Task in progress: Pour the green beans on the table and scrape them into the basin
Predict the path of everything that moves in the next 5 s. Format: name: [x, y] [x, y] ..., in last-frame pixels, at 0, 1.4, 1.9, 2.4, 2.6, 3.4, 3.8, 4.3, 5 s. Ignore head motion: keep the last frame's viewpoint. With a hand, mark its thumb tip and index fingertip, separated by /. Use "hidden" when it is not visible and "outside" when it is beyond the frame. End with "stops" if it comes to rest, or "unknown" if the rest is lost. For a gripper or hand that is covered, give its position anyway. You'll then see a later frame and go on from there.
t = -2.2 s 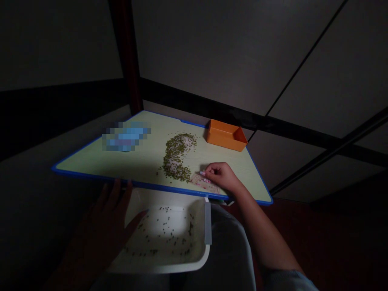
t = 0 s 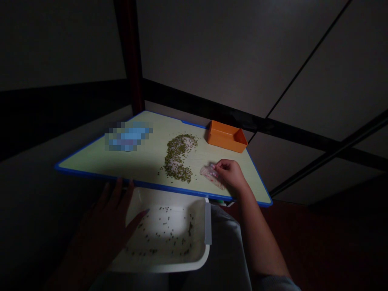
clear pink plastic scraper: [212, 175] [211, 183] [210, 183] [210, 181] [210, 180] [207, 183] [206, 180] [207, 179] [212, 173]
right hand: [212, 167]/[215, 172] [208, 175]/[213, 180] [207, 174]/[211, 179] [208, 173]/[212, 177] [209, 172]/[213, 176] [205, 174]/[209, 179] [204, 172]/[209, 177] [207, 170]/[212, 176] [214, 165]/[217, 171]

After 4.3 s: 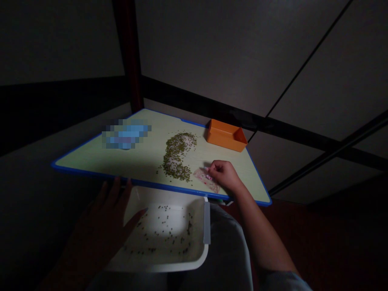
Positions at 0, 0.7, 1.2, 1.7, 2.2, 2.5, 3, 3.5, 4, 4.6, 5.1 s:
clear pink plastic scraper: [206, 178] [212, 172] [210, 174] [206, 168] [202, 172] [199, 174] [197, 176] [199, 181] [200, 183] [200, 183] [204, 181]
right hand: [206, 169]/[211, 175] [213, 164]/[217, 170] [211, 165]/[215, 171] [210, 162]/[211, 163] [203, 168]/[202, 168] [200, 170]/[200, 171] [198, 170]/[198, 171] [199, 174]/[198, 175] [199, 176]/[200, 179] [199, 175]/[201, 179] [201, 173]/[205, 178]

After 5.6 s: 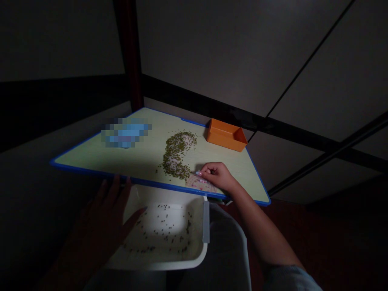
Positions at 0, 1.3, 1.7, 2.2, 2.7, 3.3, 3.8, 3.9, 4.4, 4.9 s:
clear pink plastic scraper: [199, 182] [191, 165] [198, 173] [205, 175] [214, 181] [214, 185] [214, 181] [214, 182] [214, 181] [217, 181]
left hand: [141, 211]/[129, 181] [140, 211]/[129, 181] [142, 211]/[131, 181] [146, 210]/[135, 180] [155, 212]/[144, 182] [154, 211]/[144, 182] [154, 213]/[144, 183] [153, 213]/[144, 183] [152, 211]/[143, 182] [151, 211]/[143, 182]
right hand: [198, 174]/[201, 178] [191, 159]/[193, 162] [195, 166]/[199, 170] [204, 168]/[207, 172] [211, 174]/[214, 177] [210, 177]/[213, 181] [211, 172]/[214, 177] [211, 174]/[214, 178] [212, 174]/[214, 178] [215, 172]/[218, 177]

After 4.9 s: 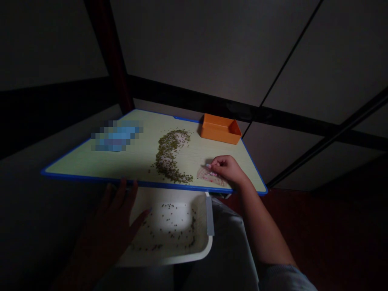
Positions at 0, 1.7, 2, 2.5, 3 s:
right hand: [207, 167]/[212, 172] [202, 171]/[207, 175] [203, 173]/[209, 177] [201, 169]/[205, 173] [202, 173]/[208, 176]

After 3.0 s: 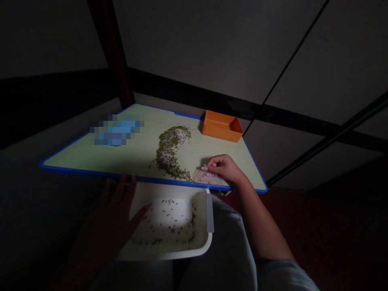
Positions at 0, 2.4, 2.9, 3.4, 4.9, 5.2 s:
clear pink plastic scraper: [207, 176] [210, 170] [207, 168] [207, 172] [201, 172] [206, 174]
right hand: [203, 170]/[208, 173] [209, 162]/[213, 166] [207, 160]/[211, 166] [206, 164]/[210, 168] [197, 166]/[200, 169] [201, 167]/[204, 170]

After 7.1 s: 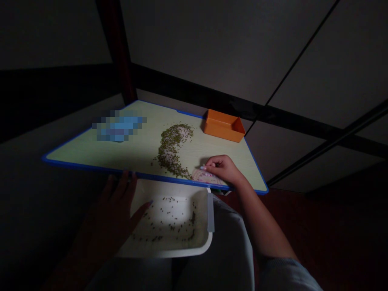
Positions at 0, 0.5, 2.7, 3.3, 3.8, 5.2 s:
clear pink plastic scraper: [206, 175] [206, 172] [213, 174] [211, 171] [210, 173] [201, 162]
right hand: [202, 169]/[207, 173] [203, 164]/[208, 169] [209, 166]/[214, 170] [209, 163]/[213, 169] [206, 165]/[211, 170] [202, 156]/[202, 159]

